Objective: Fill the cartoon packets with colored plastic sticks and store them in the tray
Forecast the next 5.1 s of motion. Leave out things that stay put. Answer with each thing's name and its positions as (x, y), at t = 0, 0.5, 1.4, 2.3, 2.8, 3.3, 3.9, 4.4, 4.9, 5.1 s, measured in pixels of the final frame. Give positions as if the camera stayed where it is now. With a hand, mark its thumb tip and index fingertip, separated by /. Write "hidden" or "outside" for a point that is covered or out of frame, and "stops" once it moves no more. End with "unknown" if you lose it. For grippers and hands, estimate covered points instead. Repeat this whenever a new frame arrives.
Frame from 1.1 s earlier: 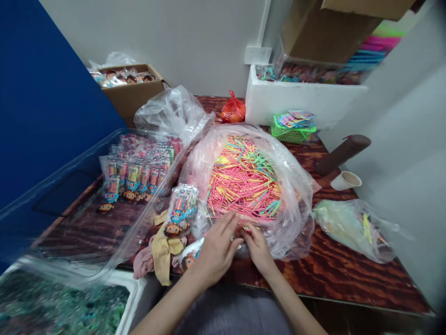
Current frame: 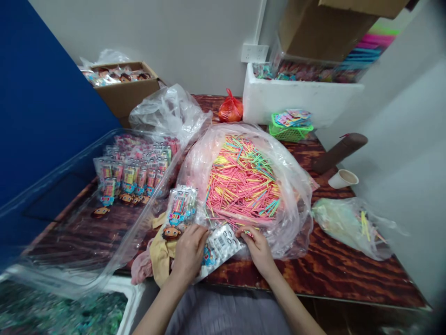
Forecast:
small bunch of colored plastic sticks: (245, 233) (244, 232) (245, 231) (239, 220) (232, 196) (220, 210) (203, 221) hidden hidden hidden
clear cartoon packet: (208, 249) (198, 247) (200, 246) (197, 248) (203, 245) (203, 245) (191, 244) (186, 237) (184, 233) (177, 215)
left hand: (209, 232)/(211, 235) (198, 226)/(200, 232) (200, 227)/(200, 228) (196, 230)/(199, 234) (209, 225)/(211, 237) (208, 227)/(214, 228) (202, 226)/(207, 225) (195, 223)/(201, 223) (190, 229)/(192, 222) (179, 213)/(179, 210)
right hand: (242, 232)/(237, 236) (242, 232)/(237, 235) (242, 232)/(237, 235) (243, 223)/(237, 222) (232, 188)/(231, 189) (217, 209)/(213, 212) (209, 216)/(203, 212) (203, 226)/(197, 228) (200, 228)/(191, 218) (232, 208)/(241, 185)

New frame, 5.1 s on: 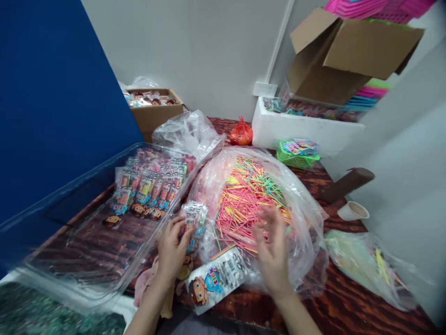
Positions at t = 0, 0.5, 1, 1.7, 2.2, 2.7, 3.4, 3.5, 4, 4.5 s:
stack of filled cartoon packets: (192, 225) (192, 229) (195, 229) (206, 233) (149, 203) (161, 202) (161, 195) stops
left hand: (192, 231)/(192, 227) (194, 230)/(179, 212) (197, 232)/(187, 212) (215, 252)/(200, 208) (155, 203)/(151, 187) (166, 207)/(160, 190) (166, 203)/(157, 186) (167, 203)/(157, 186) (169, 204)/(160, 187) (172, 204)/(161, 187)
right hand: (249, 231)/(259, 209) (225, 234)/(234, 212) (195, 230)/(200, 223) (204, 239)/(208, 217) (166, 207)/(167, 190) (173, 209)/(165, 202) (172, 180)/(166, 180) (172, 180)/(166, 180) (177, 184)/(167, 186) (169, 192)/(171, 185)

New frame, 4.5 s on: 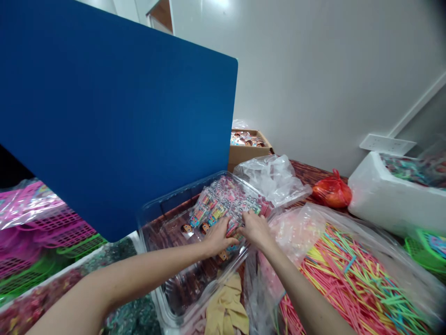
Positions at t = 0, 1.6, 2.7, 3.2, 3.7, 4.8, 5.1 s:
left hand: (239, 242)/(233, 218) (204, 221)/(202, 216) (225, 227)/(221, 222) (221, 240)/(213, 220) (225, 243)/(212, 215) (226, 231)/(211, 200) (224, 235)/(211, 203)
right hand: (240, 228)/(243, 221) (236, 226)/(229, 222) (238, 227)/(230, 215) (237, 230)/(232, 212) (248, 213)/(245, 209) (260, 212)/(262, 202) (273, 212)/(273, 203)

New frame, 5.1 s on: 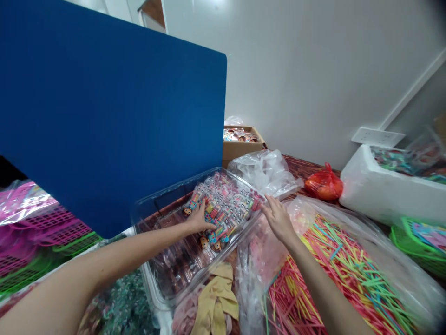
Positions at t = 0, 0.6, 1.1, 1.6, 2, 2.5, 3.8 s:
left hand: (217, 229)/(205, 199) (210, 226)/(211, 216) (217, 324)/(227, 306) (222, 310)/(221, 314) (223, 309)/(221, 309) (220, 313)/(223, 308) (219, 313)/(221, 303)
right hand: (262, 205)/(264, 197) outside/(305, 321) unknown

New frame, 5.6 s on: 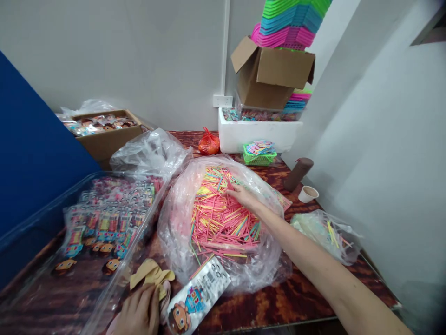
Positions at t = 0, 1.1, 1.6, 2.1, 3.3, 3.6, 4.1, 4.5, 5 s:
small bunch of colored plastic sticks: (231, 187) (241, 253) (247, 258) (240, 258) stops
clear cartoon packet: (198, 297) (198, 297) (198, 297) (198, 297) (198, 297) (206, 290) (201, 293) (189, 285) (191, 287)
left hand: (154, 303)/(159, 290) (192, 288)/(188, 265) (251, 271)/(248, 243) (234, 256)/(236, 260) (210, 274)/(210, 262) (203, 277)/(201, 277) (196, 275)/(201, 272) (184, 267)/(183, 263) (192, 273)/(192, 271)
right hand: (227, 192)/(227, 194) (239, 255)/(236, 255) (241, 261)/(232, 253) (239, 258)/(233, 256) (238, 256)/(233, 260) (238, 257)/(233, 260) stops

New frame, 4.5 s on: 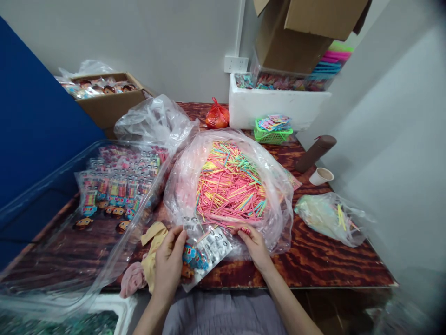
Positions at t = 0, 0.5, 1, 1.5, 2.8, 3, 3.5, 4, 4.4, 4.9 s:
small bunch of colored plastic sticks: (240, 230) (239, 230) (244, 206) (230, 218) (195, 236) hidden hidden hidden hidden hidden
clear cartoon packet: (191, 248) (192, 251) (202, 258) (194, 254) (178, 260) (179, 257) (174, 212) (173, 211) stops
small bunch of colored plastic sticks: hidden hidden hidden hidden hidden hidden hidden (238, 179) (242, 204) (236, 227)
left hand: (187, 232)/(187, 229) (194, 238)/(194, 237) (211, 241)/(214, 246) (209, 238)/(214, 236) (196, 242)/(201, 238) (193, 240)/(196, 234) (176, 190)/(178, 199) (174, 197)/(169, 187) (191, 214)/(195, 205) (229, 230)/(228, 211)
right hand: (239, 230)/(234, 231) (238, 231)/(234, 231) (244, 207)/(239, 209) (224, 213)/(220, 214) (201, 241)/(189, 235) (193, 243)/(182, 235) (235, 195)/(232, 194) (240, 182)/(237, 185) (239, 204)/(237, 208) (234, 229)/(229, 228)

